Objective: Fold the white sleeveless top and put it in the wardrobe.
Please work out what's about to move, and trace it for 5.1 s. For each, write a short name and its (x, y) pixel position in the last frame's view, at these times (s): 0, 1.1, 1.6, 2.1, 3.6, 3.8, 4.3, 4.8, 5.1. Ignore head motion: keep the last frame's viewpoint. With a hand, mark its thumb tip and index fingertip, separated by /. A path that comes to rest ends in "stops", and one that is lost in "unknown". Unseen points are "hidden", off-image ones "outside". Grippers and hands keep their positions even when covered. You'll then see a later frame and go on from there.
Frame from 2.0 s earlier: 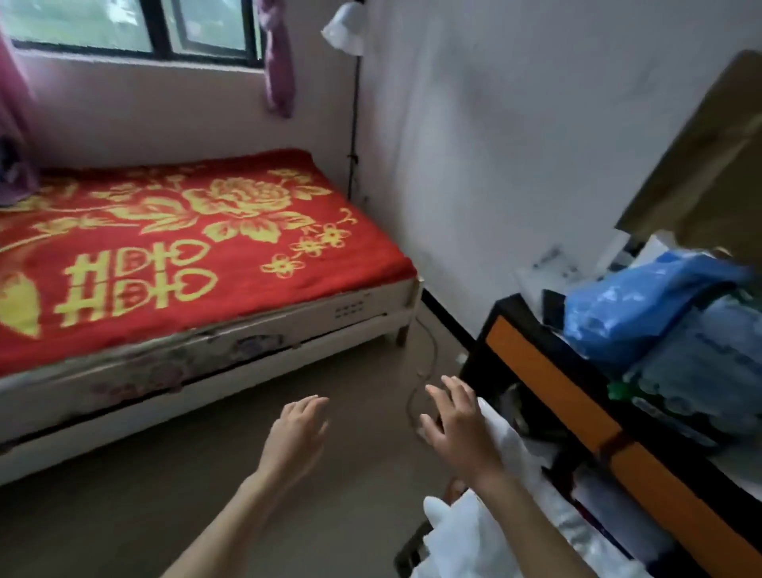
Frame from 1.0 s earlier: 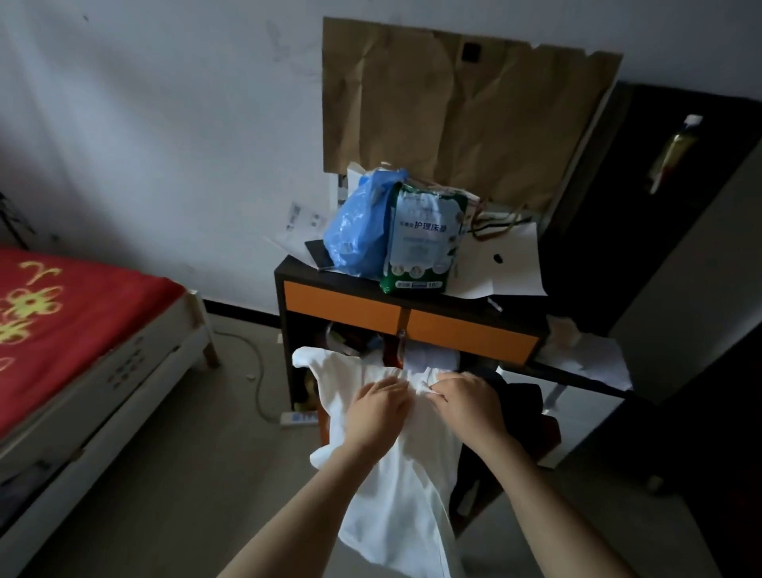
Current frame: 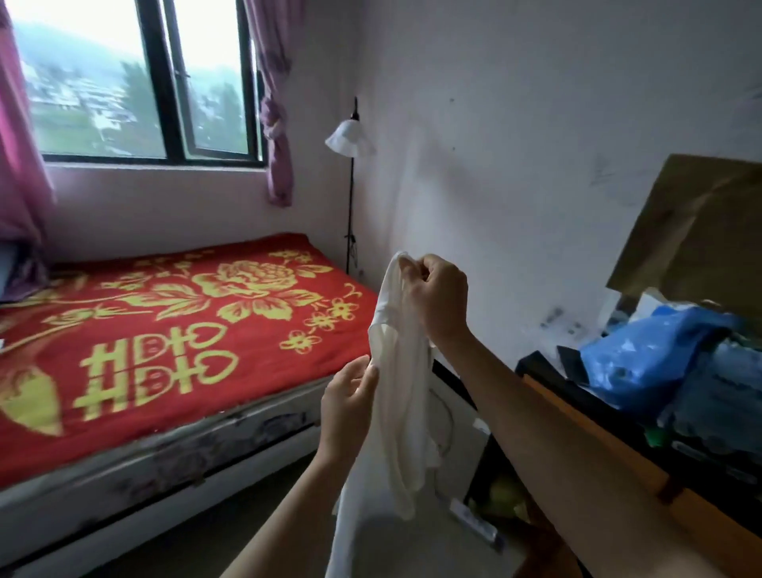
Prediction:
white sleeveless top: (393, 411) (289, 336) (260, 315) (225, 295) (186, 248) (200, 273) (218, 291) (219, 322) (201, 298)
left hand: (380, 363)/(383, 356) (255, 334)/(252, 347) (190, 307)/(192, 309) (151, 267)/(153, 256) (178, 312)/(146, 307) (196, 310)/(177, 307) (127, 280)/(133, 293) (124, 304)/(132, 305) (100, 258)/(106, 263)
right hand: (400, 253)/(414, 287) (295, 247)/(298, 260) (298, 245)/(301, 256) (279, 264)/(286, 262) (192, 190)/(187, 191) (193, 190)/(189, 194) (252, 228)/(250, 230) (248, 272)/(252, 272) (225, 237)/(230, 243)

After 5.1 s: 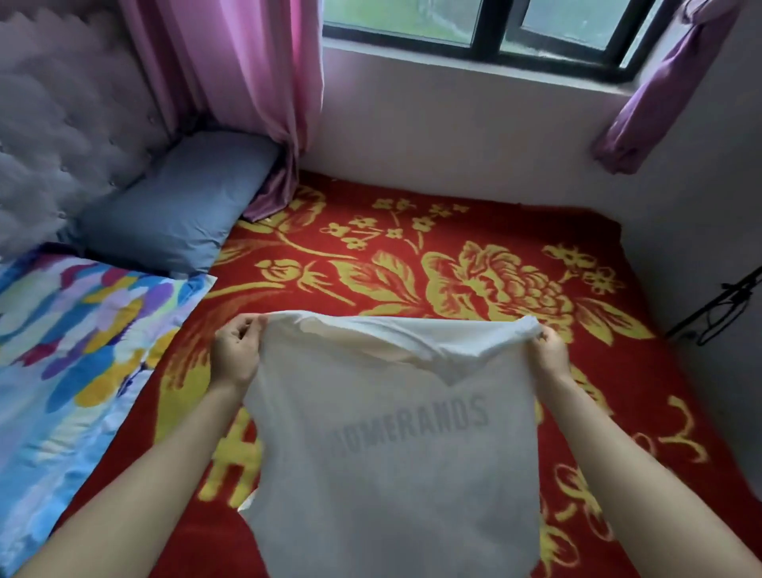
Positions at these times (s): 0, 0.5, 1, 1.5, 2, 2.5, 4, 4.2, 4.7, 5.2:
white sleeveless top: (399, 459) (374, 419) (376, 431) (380, 426) (378, 429) (377, 455) (381, 498) (381, 498) (381, 498) (377, 401)
left hand: (262, 316)/(270, 324) (306, 370)/(280, 354) (307, 480)/(282, 461) (310, 552)/(290, 557) outside/(285, 572) outside (295, 399)/(292, 390) (295, 369)/(292, 362) (319, 328)/(316, 314) (313, 314)/(314, 315)
right hand: (515, 318)/(517, 335) (455, 410)/(478, 407) (453, 509)/(469, 504) (433, 519)/(442, 523) (426, 545)/(441, 541) outside (429, 403)/(434, 402) (431, 380)/(438, 374) (438, 339)/(438, 327) (430, 335)/(439, 317)

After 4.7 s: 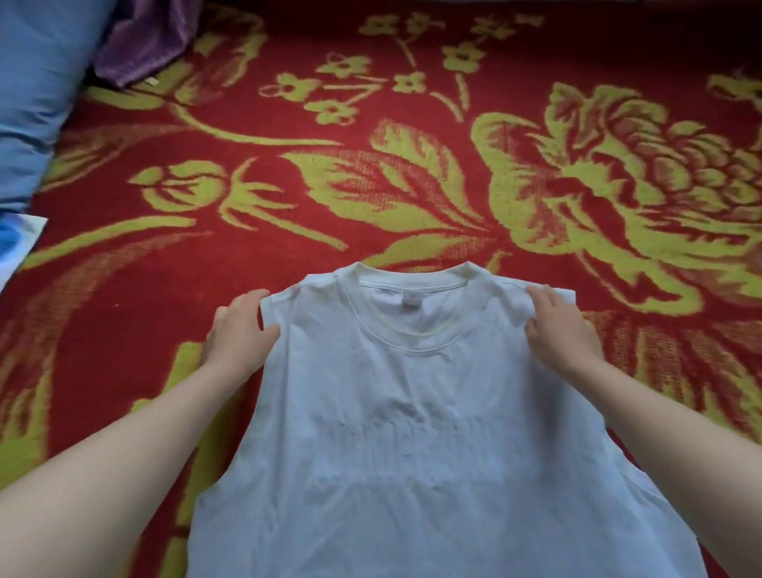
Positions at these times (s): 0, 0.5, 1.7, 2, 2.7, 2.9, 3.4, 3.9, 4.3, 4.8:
white sleeveless top: (417, 489) (416, 474) (432, 530) (437, 547) (437, 570) (435, 573) (430, 566) outside outside outside
left hand: (270, 319)/(262, 286) (255, 285)/(259, 285) (283, 311)/(287, 309) (276, 336)/(281, 336) (267, 493)/(263, 489) (272, 495)/(274, 473) (282, 439)/(241, 407) (254, 417)/(257, 415) outside/(208, 572) outside
right hand: (535, 316)/(528, 284) (511, 303)/(525, 260) (548, 317)/(540, 317) (575, 335)/(575, 345) (584, 442)/(587, 445) (542, 448)/(552, 429) (538, 435)/(546, 401) (576, 406)/(579, 402) (636, 540)/(642, 533) outside

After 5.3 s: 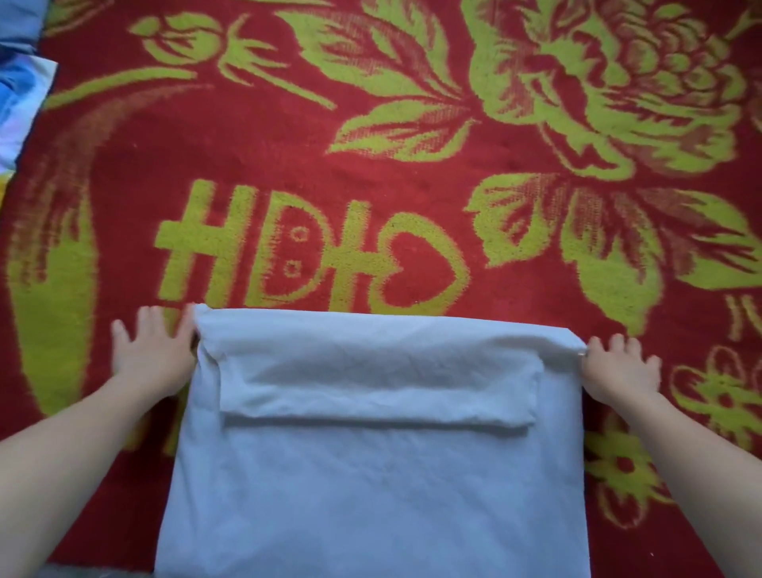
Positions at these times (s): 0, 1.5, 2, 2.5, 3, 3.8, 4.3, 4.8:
white sleeveless top: (381, 447) (373, 513) (376, 522) (376, 524) (372, 481) (370, 528) (374, 529) outside
left hand: (180, 340)/(173, 305) (193, 423)/(193, 423) (172, 547)/(199, 506) (237, 467)/(246, 402) (198, 403)/(182, 415) (228, 564)/(197, 532) (192, 523)/(176, 465) (159, 558)/(134, 498)
right hand: (597, 352)/(599, 332) (554, 420)/(553, 423) outside (515, 458)/(503, 407) (544, 420)/(554, 416) (529, 542)/(548, 518) (561, 539)/(567, 533) outside

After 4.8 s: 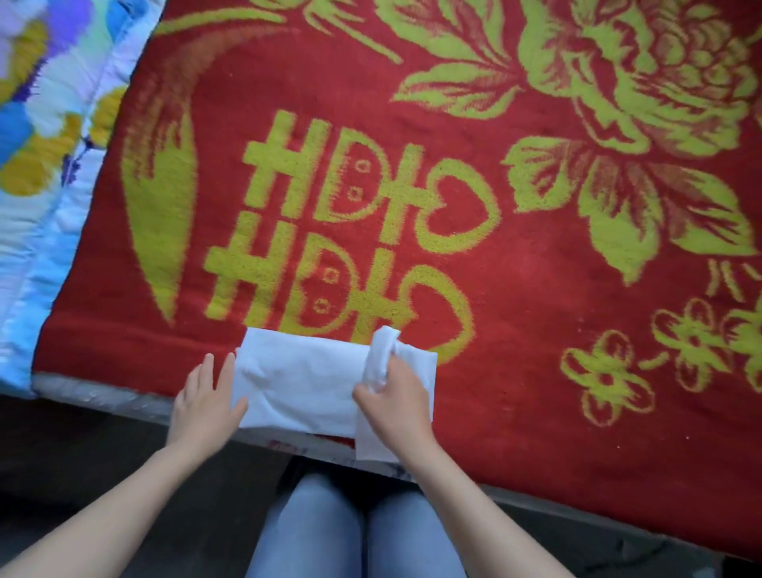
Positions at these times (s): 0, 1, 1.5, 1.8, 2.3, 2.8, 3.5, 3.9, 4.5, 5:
white sleeveless top: (337, 387) (303, 373) (265, 338) (44, 383) hidden hidden hidden outside outside outside
left hand: (243, 393)/(225, 350) (275, 438)/(295, 368) (246, 350)/(266, 331) (148, 357)/(154, 326) unknown
right hand: (364, 388)/(375, 384) (364, 398)/(346, 380) (359, 326)/(330, 323) (270, 285)/(240, 287) unknown

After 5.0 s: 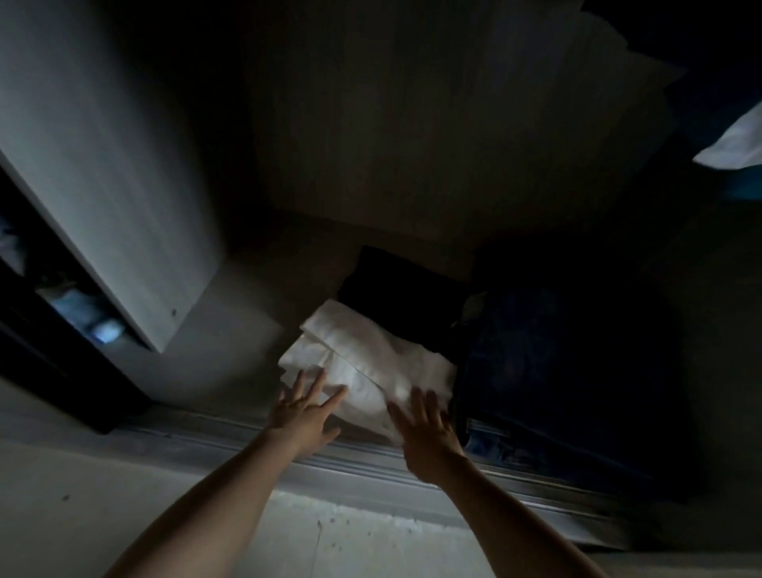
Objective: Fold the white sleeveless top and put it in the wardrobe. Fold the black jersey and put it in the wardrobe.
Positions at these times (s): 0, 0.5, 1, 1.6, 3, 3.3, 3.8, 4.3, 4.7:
white sleeveless top: (367, 367) (374, 329) (376, 321) (374, 264) hidden hidden hidden hidden hidden
left hand: (341, 424)/(346, 379) (368, 383)/(359, 348) (325, 408)/(320, 369) (320, 532)/(316, 405) unknown
right hand: (410, 434)/(388, 391) (416, 369)/(405, 339) (406, 383)/(407, 343) outside/(551, 523) unknown

